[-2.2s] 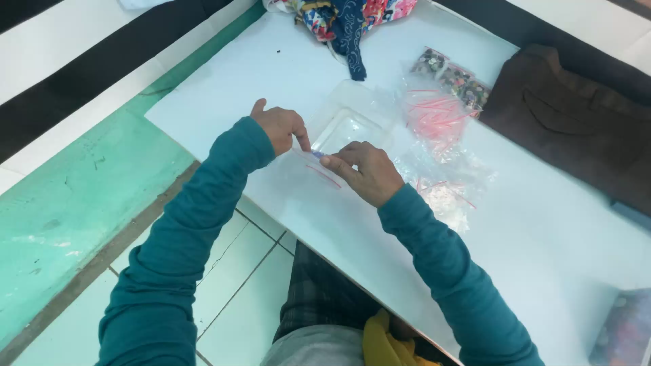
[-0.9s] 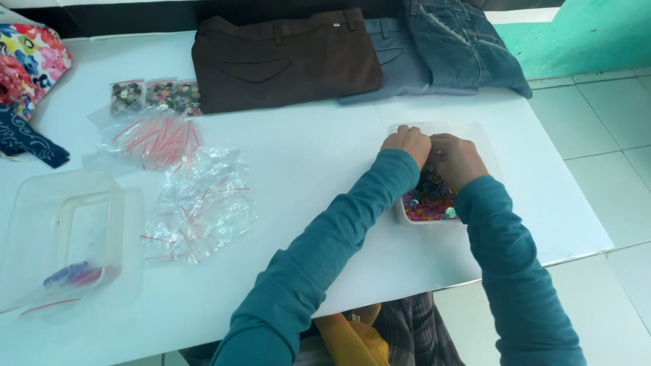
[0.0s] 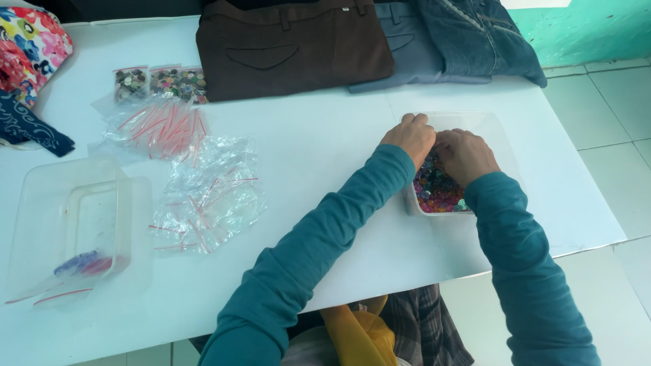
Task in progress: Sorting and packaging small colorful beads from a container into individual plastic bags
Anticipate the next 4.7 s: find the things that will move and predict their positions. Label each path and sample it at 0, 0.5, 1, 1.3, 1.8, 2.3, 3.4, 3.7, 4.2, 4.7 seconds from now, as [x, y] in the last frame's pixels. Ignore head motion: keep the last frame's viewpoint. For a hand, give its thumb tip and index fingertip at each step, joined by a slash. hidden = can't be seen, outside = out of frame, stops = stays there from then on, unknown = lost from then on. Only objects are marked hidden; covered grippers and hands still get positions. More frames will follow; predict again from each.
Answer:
teal bead: hidden hidden [416, 158] [367, 163] [317, 176] [315, 175] stops
teal bead: hidden hidden [432, 164] [416, 157] [367, 166] [323, 174] stops
teal bead: hidden hidden hidden hidden hidden hidden hidden hidden [363, 181] [315, 200]
teal bead: hidden hidden hidden hidden hidden hidden hidden hidden [416, 153] [332, 192]
left hand: [418, 149]/[419, 147] [424, 145]/[418, 144] [413, 162]/[414, 153] [367, 164]/[365, 160] [318, 180]/[317, 173] [318, 179]/[316, 168] [421, 168]/[419, 171] [420, 168]/[419, 170] [366, 184]/[360, 178] [319, 205]/[314, 196]
right hand: [442, 150]/[436, 145] [435, 169]/[426, 154] [433, 166]/[429, 158] [424, 155]/[415, 148] [332, 173]/[322, 153] [329, 174]/[319, 150] [434, 171]/[428, 163] [438, 165]/[432, 156] [419, 159]/[416, 148] [338, 195]/[332, 187]

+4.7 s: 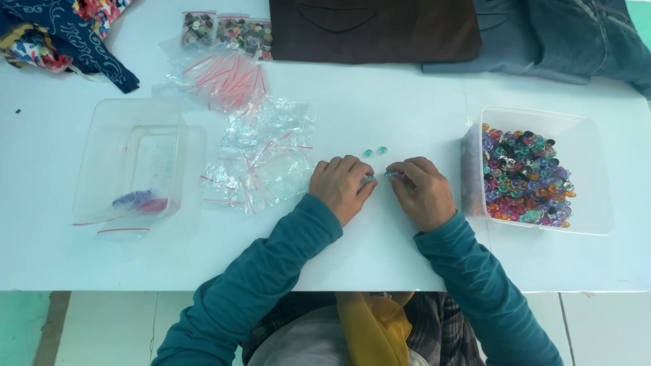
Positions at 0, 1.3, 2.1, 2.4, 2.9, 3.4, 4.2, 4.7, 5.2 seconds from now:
teal bead: hidden hidden hidden [401, 187] [372, 200] stops
teal bead: hidden hidden [548, 172] [489, 178] [394, 196] [388, 193] stops
left hand: [373, 185]/[369, 174] [505, 188]/[504, 185] [517, 167]/[507, 153] [405, 190]/[397, 181] [377, 206]/[367, 195] [383, 201]/[376, 182] [482, 174]/[487, 170] [487, 170]/[488, 168] [477, 185]/[468, 173]
right hand: [395, 178]/[391, 168] [522, 194]/[523, 191] [543, 175]/[552, 168] [491, 186]/[501, 174] [397, 198]/[396, 189] [402, 201]/[401, 188] [505, 185]/[504, 176] [504, 180]/[510, 170] [503, 186]/[511, 175]

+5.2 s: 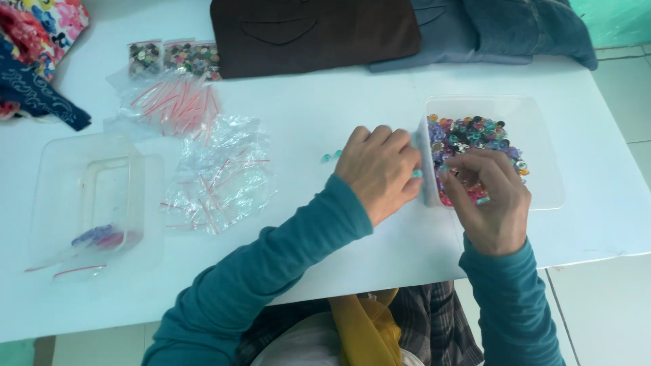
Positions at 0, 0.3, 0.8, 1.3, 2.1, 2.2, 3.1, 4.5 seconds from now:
teal bead: [417, 174] [337, 216] [339, 219] hidden hidden hidden hidden [338, 220]
teal bead: [444, 169] [360, 218] [354, 214] hidden hidden hidden hidden [348, 212]
left hand: [421, 176]/[413, 165] [337, 222]/[334, 209] [341, 226]/[335, 213] [387, 200]/[383, 189] [453, 169]/[451, 177] [452, 169]/[450, 172] [461, 160]/[459, 153] [343, 247]/[340, 239]
right hand: [445, 174]/[450, 162] [364, 220]/[362, 212] [356, 215]/[353, 207] [399, 216]/[393, 207] [485, 201]/[478, 190] [488, 202]/[483, 189] [490, 161]/[477, 152] [363, 238]/[355, 231]

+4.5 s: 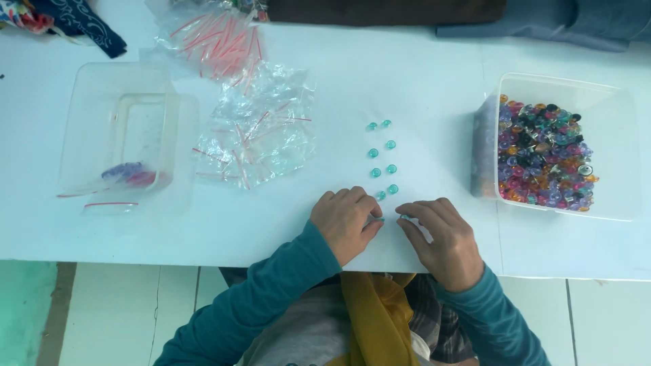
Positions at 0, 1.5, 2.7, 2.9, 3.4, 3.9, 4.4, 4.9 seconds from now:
clear zip bag with red seal: [264, 154] [277, 134] [381, 99] [373, 103] [368, 104] [370, 108] [363, 99] [364, 101]
left hand: [379, 224]/[375, 216] [265, 166]/[265, 162] [380, 106]/[368, 106] [376, 112]/[361, 110] [376, 115]/[357, 115] [385, 132]/[380, 87] [379, 121]/[371, 74] [382, 126]/[375, 78]
right hand: [404, 219]/[398, 209] [307, 100]/[307, 98] [392, 115]/[397, 94] [375, 123]/[387, 95] [372, 121]/[380, 113] [380, 115]/[386, 114] [384, 129]/[390, 117] [387, 124]/[387, 122]

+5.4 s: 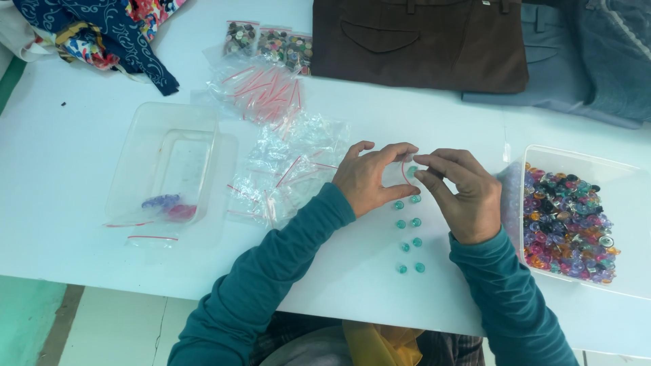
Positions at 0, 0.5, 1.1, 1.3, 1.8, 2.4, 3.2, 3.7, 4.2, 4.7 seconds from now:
clear zip bag with red seal: [404, 171] [397, 156] [398, 159] [399, 161] [406, 173] [405, 175] [402, 163] [403, 165] [406, 177] [409, 183]
teal bead: [399, 204] [399, 204] [397, 203] [405, 195] [426, 174] hidden hidden hidden hidden hidden
teal bead: [415, 198] [415, 198] [422, 188] [424, 184] [430, 174] hidden hidden hidden hidden hidden
teal bead: [401, 224] [401, 224] [401, 224] [401, 224] [401, 224] [401, 224] [401, 224] [404, 213] [430, 180] [424, 182]
teal bead: [416, 222] [416, 222] [416, 222] [416, 222] [416, 222] [416, 222] [416, 222] [424, 203] [434, 181] [428, 182]
left hand: [418, 192]/[415, 150] [411, 177]/[405, 133] [414, 181]/[409, 136] [414, 183]/[410, 138] [417, 195]/[415, 152] [418, 197]/[416, 153] [415, 183]/[411, 140] [416, 187]/[412, 143] [418, 199]/[416, 156] [421, 205]/[419, 161]
right hand: [419, 170]/[419, 158] [422, 184]/[423, 174] [396, 206]/[392, 196] [401, 200]/[401, 191] [425, 176]/[429, 164] [423, 177]/[423, 166] [407, 228]/[401, 210] [407, 218]/[399, 206] [430, 184]/[429, 173] [424, 184]/[423, 174]

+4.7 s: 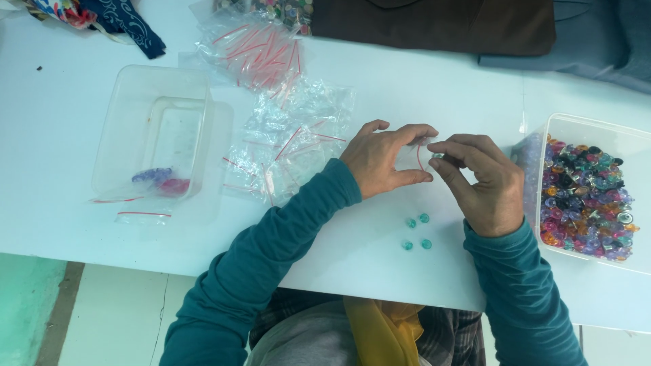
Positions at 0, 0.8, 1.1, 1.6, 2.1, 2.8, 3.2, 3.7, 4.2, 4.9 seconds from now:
clear zip bag with red seal: [418, 157] [416, 146] stops
teal bead: [411, 223] [405, 225] [408, 213] [437, 151] hidden hidden hidden hidden hidden hidden
teal bead: [424, 218] [411, 224] [414, 214] [441, 151] hidden hidden hidden hidden hidden hidden
teal bead: [407, 245] [407, 245] [407, 245] [407, 245] [407, 245] [407, 245] [408, 247] [433, 204] [437, 145] hidden
teal bead: [426, 244] [426, 244] [426, 244] [426, 244] [426, 244] [426, 244] [422, 248] [439, 206] [443, 146] hidden
left hand: [430, 181]/[429, 133] [428, 171]/[429, 123] [428, 170]/[428, 122] [428, 175]/[426, 129] [426, 176]/[426, 129] [425, 171]/[425, 127] stops
right hand: [435, 157]/[435, 146] [404, 229]/[399, 217] [404, 217]/[400, 205] [436, 157]/[437, 143] [434, 158]/[436, 144] [449, 183]/[450, 164] [411, 257]/[408, 237] [425, 207]/[424, 194] [438, 148]/[438, 135] [442, 142]/[441, 129]

